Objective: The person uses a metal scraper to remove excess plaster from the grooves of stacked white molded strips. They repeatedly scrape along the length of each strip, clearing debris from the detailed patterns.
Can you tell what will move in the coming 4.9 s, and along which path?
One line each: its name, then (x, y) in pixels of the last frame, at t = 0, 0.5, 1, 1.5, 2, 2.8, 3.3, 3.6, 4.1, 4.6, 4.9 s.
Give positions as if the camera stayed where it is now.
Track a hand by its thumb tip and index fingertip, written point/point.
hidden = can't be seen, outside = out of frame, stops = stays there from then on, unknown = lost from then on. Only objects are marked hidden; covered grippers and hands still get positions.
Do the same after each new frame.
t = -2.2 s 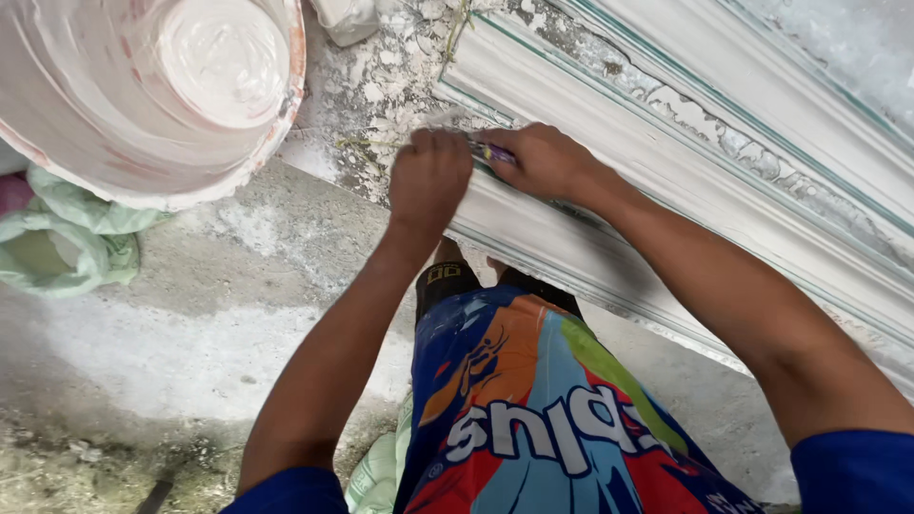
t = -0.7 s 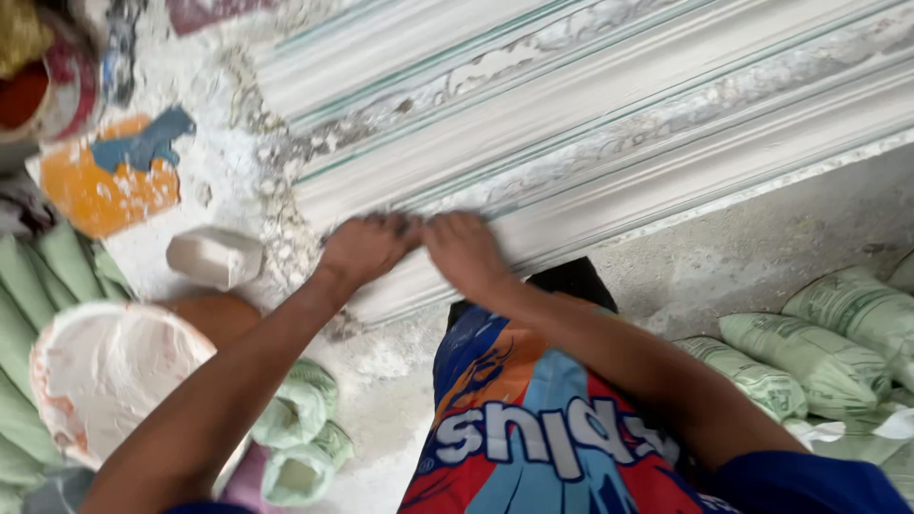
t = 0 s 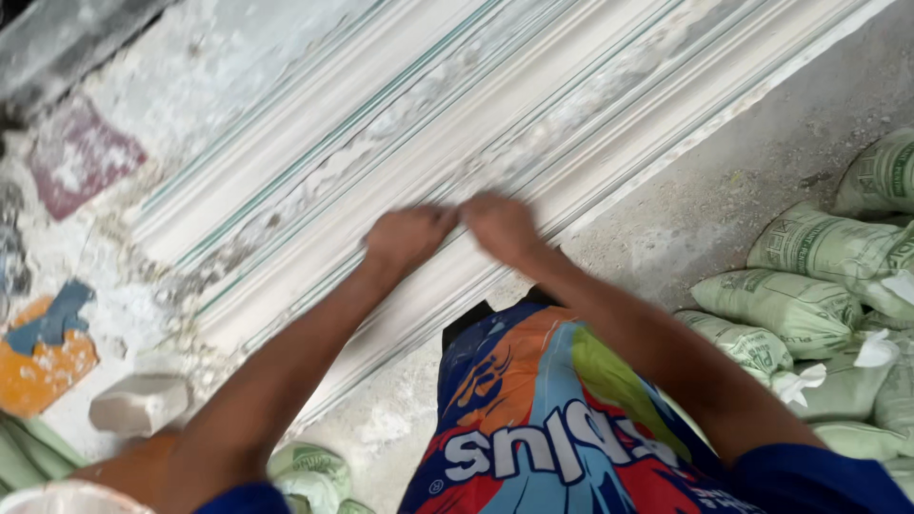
metal scraper with purple handle: (454, 214) outside outside outside outside outside outside outside outside outside outside
left hand: (441, 229)/(453, 215) outside/(732, 0) outside outside outside outside outside outside outside outside outside
right hand: (471, 216)/(474, 220) outside/(761, 7) outside outside outside outside outside outside outside outside outside

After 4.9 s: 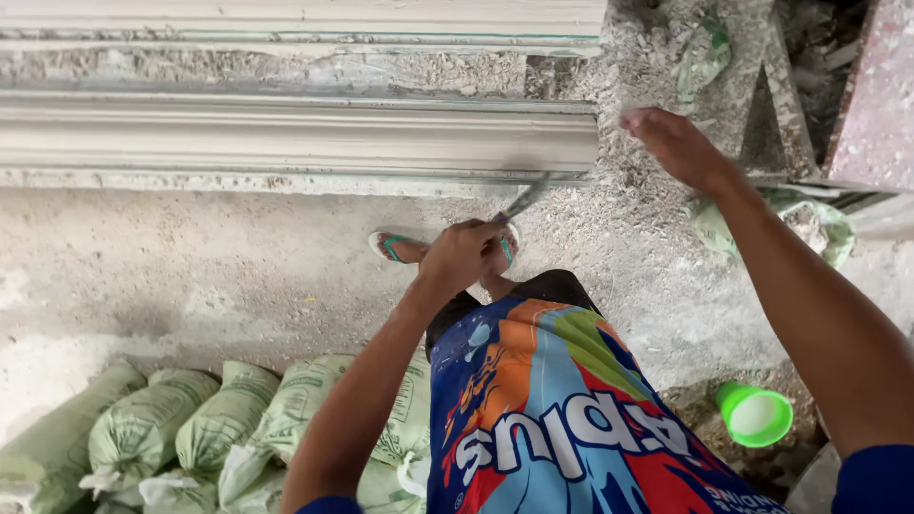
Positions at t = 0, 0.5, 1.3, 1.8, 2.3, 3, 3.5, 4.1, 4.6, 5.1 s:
metal scraper with purple handle: (511, 211) (417, 245) (146, 200) (134, 193) (157, 184) (97, 184) (44, 202) (5, 192) outside outside
left hand: (493, 242)/(506, 231) (430, 256)/(421, 246) (188, 217)/(159, 213) (179, 214)/(148, 210) (202, 202)/(176, 201) (136, 205)/(116, 206) (84, 221)/(70, 216) (64, 214)/(23, 204) outside outside
right hand: (633, 120)/(621, 119) (544, 144)/(536, 117) (289, 184)/(256, 154) (202, 173)/(154, 149) (197, 177)/(157, 152) (194, 174)/(145, 149) (188, 173)/(148, 155) (22, 164)/outside outside outside

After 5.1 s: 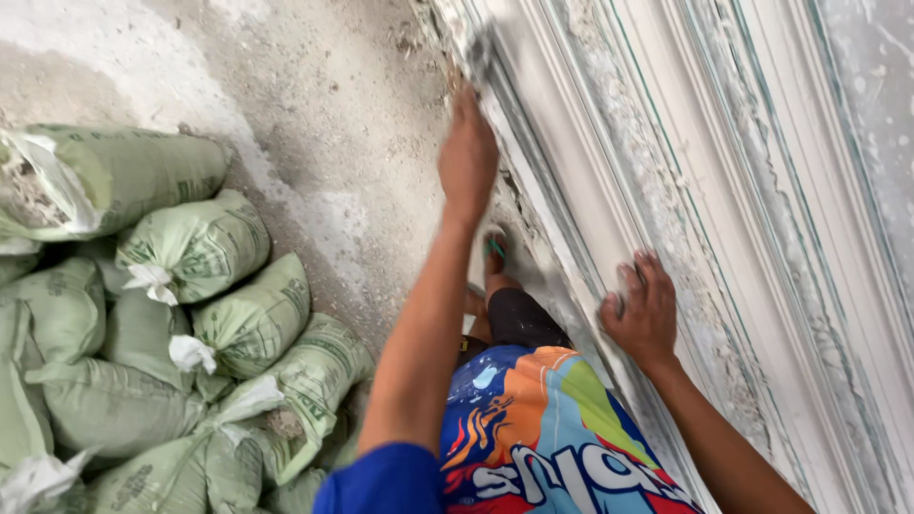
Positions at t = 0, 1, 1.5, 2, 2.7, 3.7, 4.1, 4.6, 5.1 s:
metal scraper with purple handle: (477, 69) outside outside outside outside outside outside outside outside
left hand: (473, 120)/(466, 89) outside outside outside outside outside outside outside outside
right hand: (615, 292)/(624, 266) outside outside outside outside outside outside outside outside

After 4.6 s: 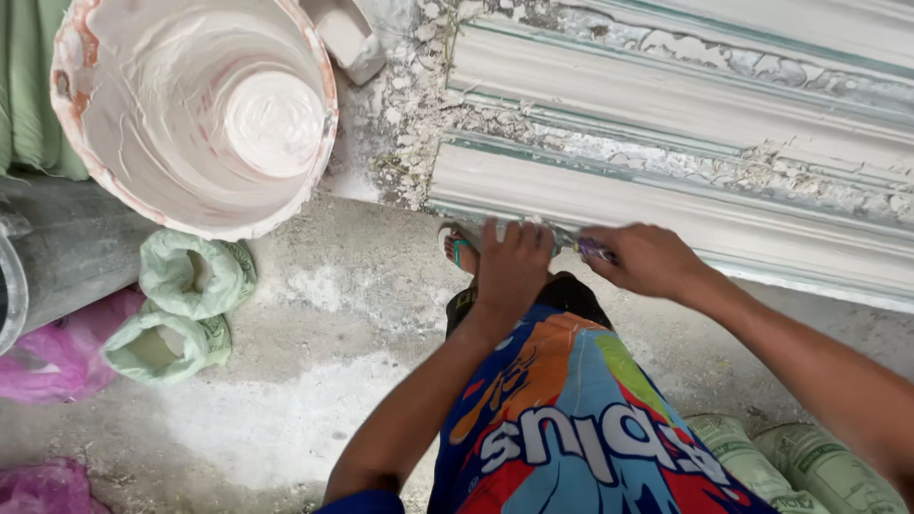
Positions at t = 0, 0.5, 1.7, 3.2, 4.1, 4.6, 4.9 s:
metal scraper with purple handle: (570, 240) (569, 246) (464, 245) (523, 215) (571, 234) (566, 232) (684, 254)
left hand: (543, 243)/(541, 233) (546, 246)/(538, 239) (484, 258)/(470, 259) (481, 226)/(503, 215) (543, 244)/(565, 228) (539, 234)/(557, 223) (669, 257)/(671, 246)
right hand: (589, 260)/(579, 243) (588, 265)/(575, 242) (476, 295)/(475, 252) (629, 281)/(654, 262) (617, 281)/(645, 260) (652, 300)/(671, 290) (692, 316)/(708, 304)

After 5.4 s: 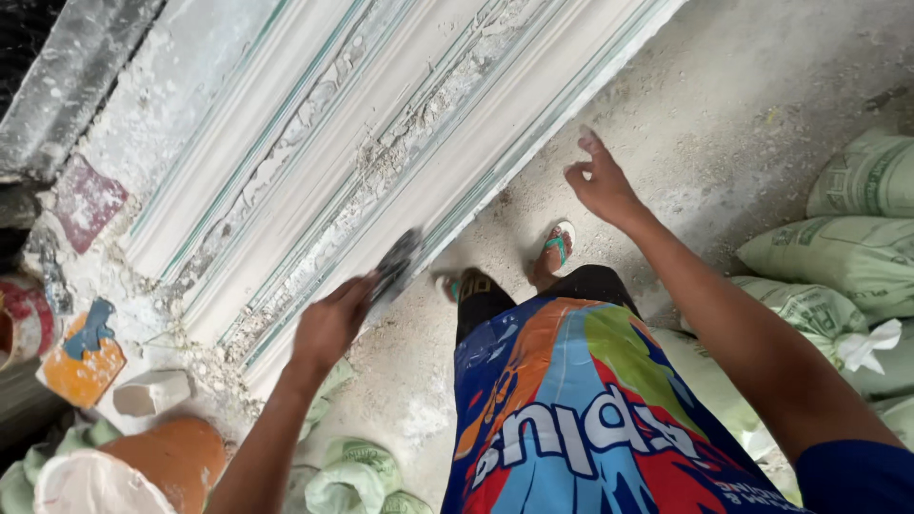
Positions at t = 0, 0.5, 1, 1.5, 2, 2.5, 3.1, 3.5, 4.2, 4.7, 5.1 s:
metal scraper with purple handle: (390, 274) (585, 59) (463, 207) outside (648, 4) outside outside outside outside outside outside
left hand: (371, 302)/(380, 281) (564, 94)/(574, 72) (415, 255)/(450, 226) outside (629, 31)/(629, 14) outside outside outside outside outside outside
right hand: (568, 169)/(585, 128) (586, 138)/(607, 99) (666, 112)/(686, 144) outside outside outside outside outside outside outside outside

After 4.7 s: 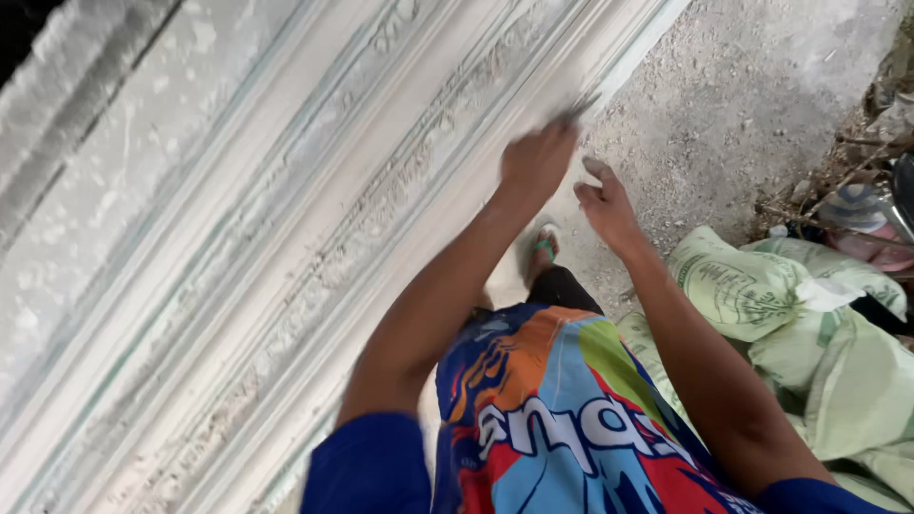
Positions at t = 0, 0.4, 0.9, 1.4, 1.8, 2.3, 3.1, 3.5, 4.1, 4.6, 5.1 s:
metal scraper with purple handle: (577, 111) (486, 213) (570, 114) (639, 17) (559, 145) (659, 14) outside outside outside outside (575, 28)
left hand: (564, 149)/(568, 134) (472, 250)/(473, 232) (557, 149)/(560, 125) (622, 49)/(622, 29) (530, 188)/(564, 156) (617, 83)/(662, 21) outside (683, 5)/outside outside (696, 32)/(678, 13) (559, 67)/(561, 39)
right hand: (580, 182)/(588, 158) (651, 149)/(651, 136) (704, 14)/outside outside outside outside outside outside outside outside outside

